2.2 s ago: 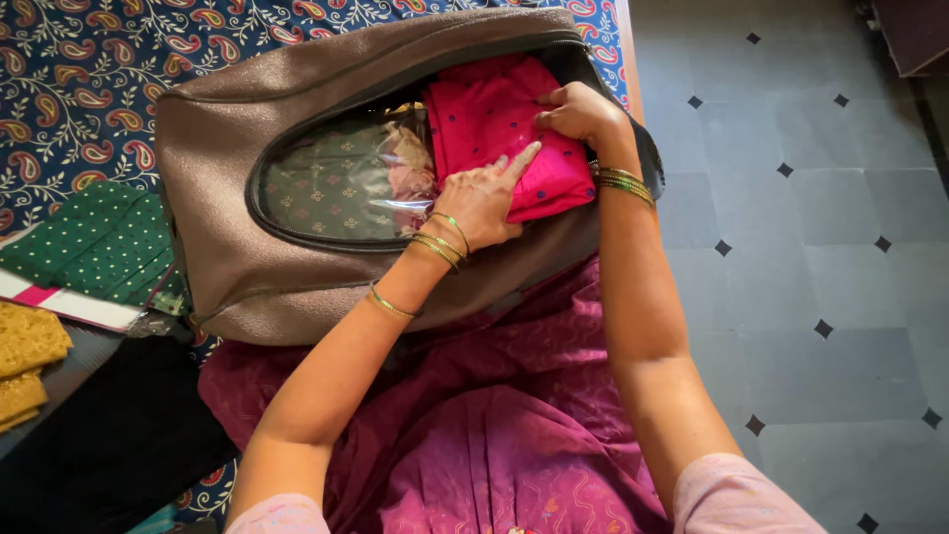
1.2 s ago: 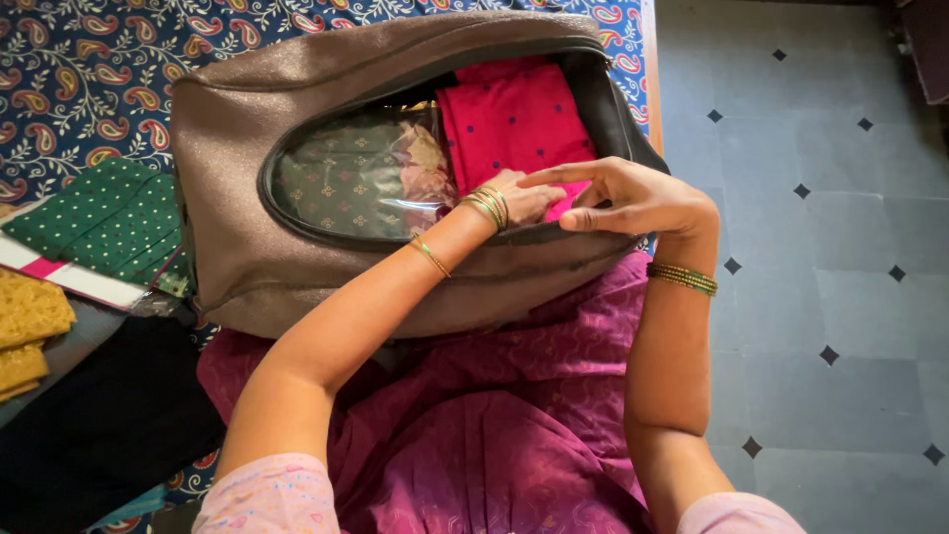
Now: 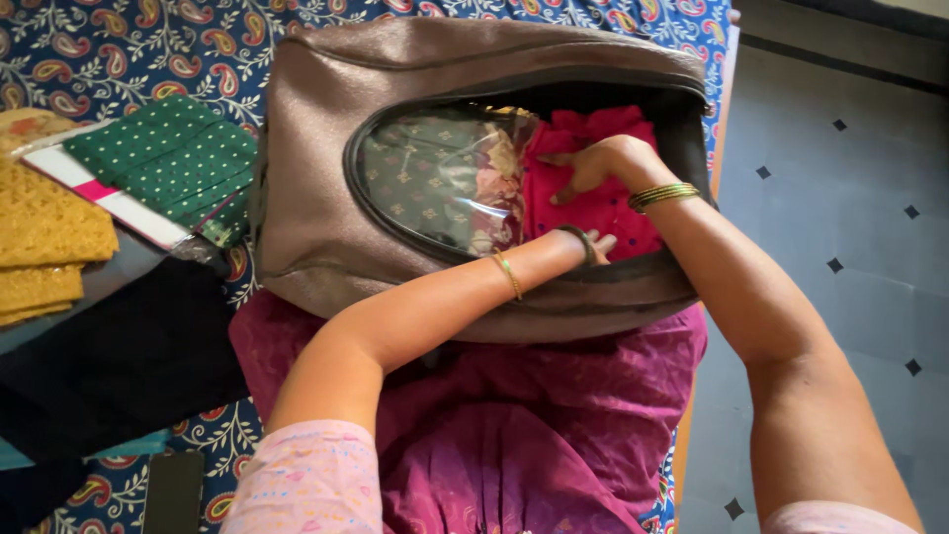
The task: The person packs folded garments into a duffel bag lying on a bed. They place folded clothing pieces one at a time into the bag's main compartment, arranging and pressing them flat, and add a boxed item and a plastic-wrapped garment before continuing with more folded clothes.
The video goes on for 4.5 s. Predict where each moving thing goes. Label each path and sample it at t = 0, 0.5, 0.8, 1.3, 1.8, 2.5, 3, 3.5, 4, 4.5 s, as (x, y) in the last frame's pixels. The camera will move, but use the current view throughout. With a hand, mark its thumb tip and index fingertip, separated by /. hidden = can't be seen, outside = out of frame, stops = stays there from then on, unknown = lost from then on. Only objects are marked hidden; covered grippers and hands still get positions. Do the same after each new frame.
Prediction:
pink polka-dot garment: (596, 181) (606, 172) (606, 172) (589, 193) (579, 166) stops
green polka-dot garment: (171, 160) (171, 160) (171, 160) (171, 160) (171, 160) (133, 159) (155, 151) (141, 144) (66, 38) (232, 38)
left hand: (622, 265)/(627, 240) (638, 261)/(635, 230) (612, 274)/(632, 260) (543, 213)/(562, 201) (382, 102)/(397, 99) (127, 195)/(99, 192) (159, 172)/(120, 185) (147, 154)/(129, 164) (19, 58)/(40, 41) (140, 54)/(173, 43)
right hand: (556, 205)/(537, 156) (549, 208)/(544, 148) (547, 204)/(552, 144) (559, 169)/(570, 120) (429, 111)/(417, 83) (198, 148)/(179, 117) (204, 144)/(191, 117) (202, 140)/(188, 112) (206, 132)/(189, 100) (293, 101)/(287, 95)

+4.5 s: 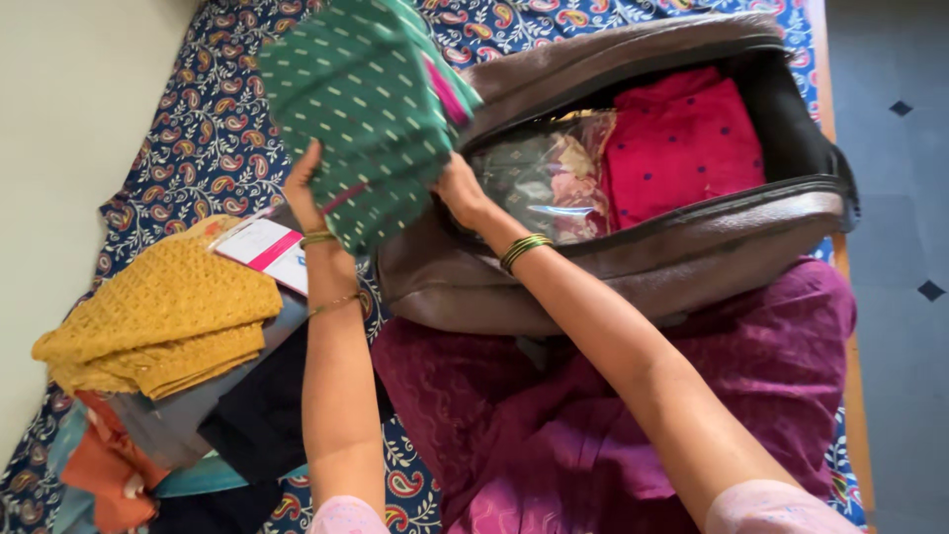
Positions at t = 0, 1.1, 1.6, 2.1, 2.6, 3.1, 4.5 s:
green polka-dot garment: (368, 119) (578, 111) (679, 113) (701, 140) (703, 132) (721, 124) (711, 126)
left hand: (312, 148)/(330, 135) (516, 139)/(510, 111) (618, 130)/(615, 99) (634, 144)/(635, 142) (637, 145)/(620, 124) (677, 229)/(695, 148) (720, 205)/(709, 202)
right hand: (418, 155)/(411, 152) (655, 55)/(597, 54) (778, 24)/(732, 38) (783, 58)/(774, 75) (774, 72)/(764, 90) (771, 80)/(766, 108) (768, 153)/(738, 174)

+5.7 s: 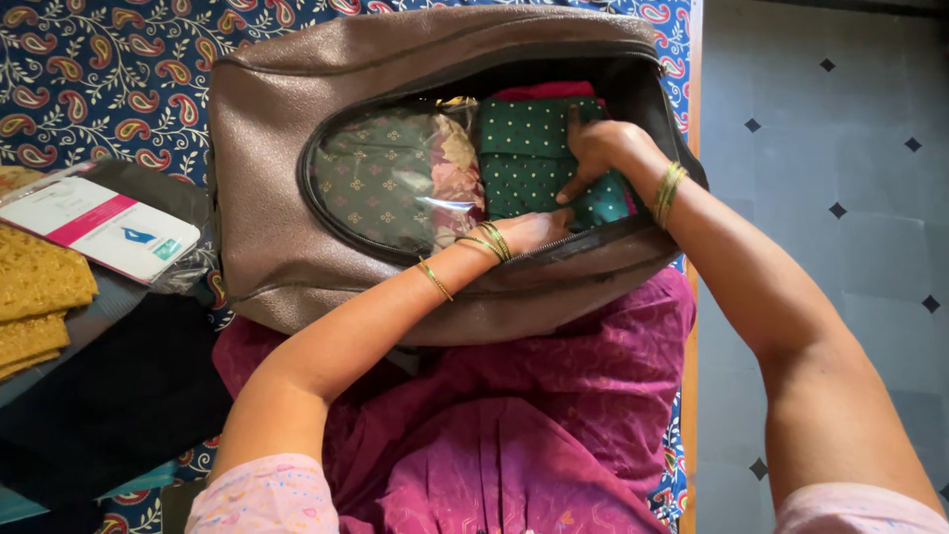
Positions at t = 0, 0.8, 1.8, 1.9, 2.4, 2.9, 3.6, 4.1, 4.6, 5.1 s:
green polka-dot garment: (546, 163) (552, 153) (566, 150) stops
plastic-wrapped black garment with white and pink card: (107, 223) (107, 223) (107, 223) (107, 223) (107, 223) (116, 211) (43, 110) outside (375, 23) (558, 170)
left hand: (569, 242)/(571, 244) (555, 234)/(578, 213) (349, 135)/(342, 115) (302, 135)/(300, 114) (150, 214)/(132, 199) (149, 235)/(111, 259) (87, 151)/(80, 141) (141, 79)/(121, 57) (333, 90)/(321, 76) (462, 113)/(491, 81)
right hand: (565, 206)/(580, 105) (567, 200)/(587, 111) (354, 143)/(341, 105) (319, 144)/(310, 105) (277, 170)/(269, 136) (282, 169)/(267, 132) (292, 166)/(277, 131) (325, 102)/(318, 94) (576, 37)/(514, 31) (621, 107)/(605, 80)

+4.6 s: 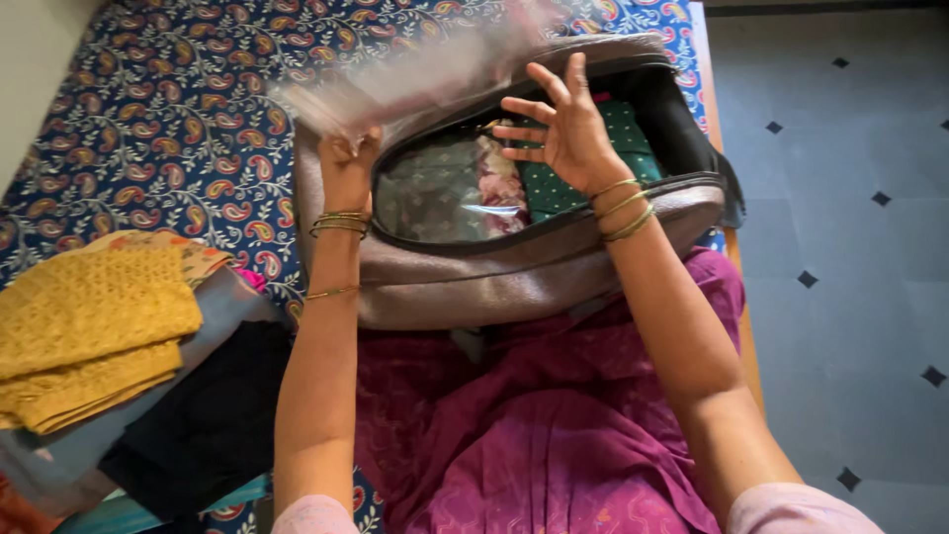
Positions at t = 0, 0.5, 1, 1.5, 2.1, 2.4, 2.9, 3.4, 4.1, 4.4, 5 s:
plastic-wrapped black garment with white and pink card: (415, 74) (585, 176) (610, 175) (606, 179) (610, 158) (605, 151) (605, 160) (600, 170) (601, 170) (600, 170) (599, 177)
left hand: (382, 132)/(372, 123) (491, 140)/(514, 109) (558, 161)/(533, 133) (604, 211)/(580, 160) (607, 204)/(619, 170) (607, 171)/(617, 160) (617, 220)/(634, 181) (618, 250)/(653, 203) (625, 251)/(638, 236) (632, 248)/(631, 224) (604, 257)/(626, 230)
right hand: (583, 61)/(530, 66) (631, 117)/(614, 98) (652, 131)/(645, 118) (641, 136)/(639, 125) (668, 115)/(666, 97) (687, 115)/(661, 105) (777, 102)/(670, 103) (761, 167)/(663, 148) (635, 184)/(618, 180) (588, 178)/(584, 139) (571, 200)/(545, 132)

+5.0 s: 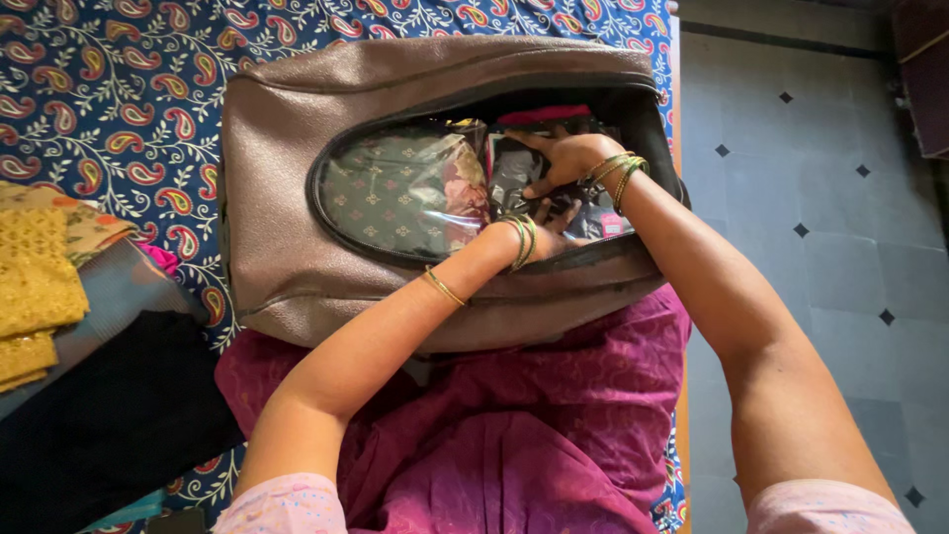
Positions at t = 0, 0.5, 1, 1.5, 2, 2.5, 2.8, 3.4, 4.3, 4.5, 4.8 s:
mustard yellow garment: (34, 294) (34, 294) (34, 294) (34, 294) (34, 294) (34, 294) (34, 294) outside outside outside outside
left hand: (553, 263)/(576, 238) (468, 175)/(484, 145) (481, 178)/(472, 159) (481, 144)/(471, 142) (478, 152)/(466, 143) (412, 168)/(409, 144) (305, 164)/(309, 149) outside (10, 279)/outside (10, 299)/outside (213, 294)/(231, 275)
right hand: (528, 203)/(508, 127) (527, 203)/(506, 129) (527, 196)/(508, 128) (495, 173)/(494, 135) (489, 160)/(493, 129) (413, 162)/(401, 130) (331, 187)/(302, 149) (202, 236)/(164, 211) (51, 291)/(9, 255) (23, 256)/(36, 235) outside/(1, 193)

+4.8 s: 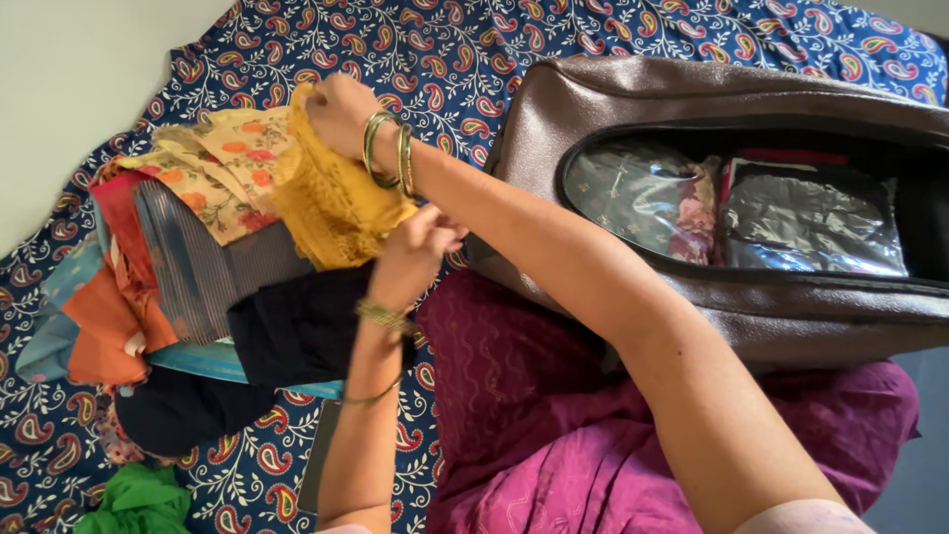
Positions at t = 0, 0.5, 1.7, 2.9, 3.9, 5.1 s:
mustard yellow garment: (338, 190) (465, 123) (760, 196) (699, 200) (788, 233) (796, 191)
left hand: (439, 219)/(452, 211) (392, 150)/(418, 130) (575, 120)/(609, 125) (607, 157)/(603, 125) (689, 195)/(709, 164) (780, 231)/(803, 202)
right hand: (313, 100)/(324, 112) outside (909, 100)/(892, 91) (772, 191)/(798, 167) (880, 235)/(854, 199) (908, 209)/(914, 187)

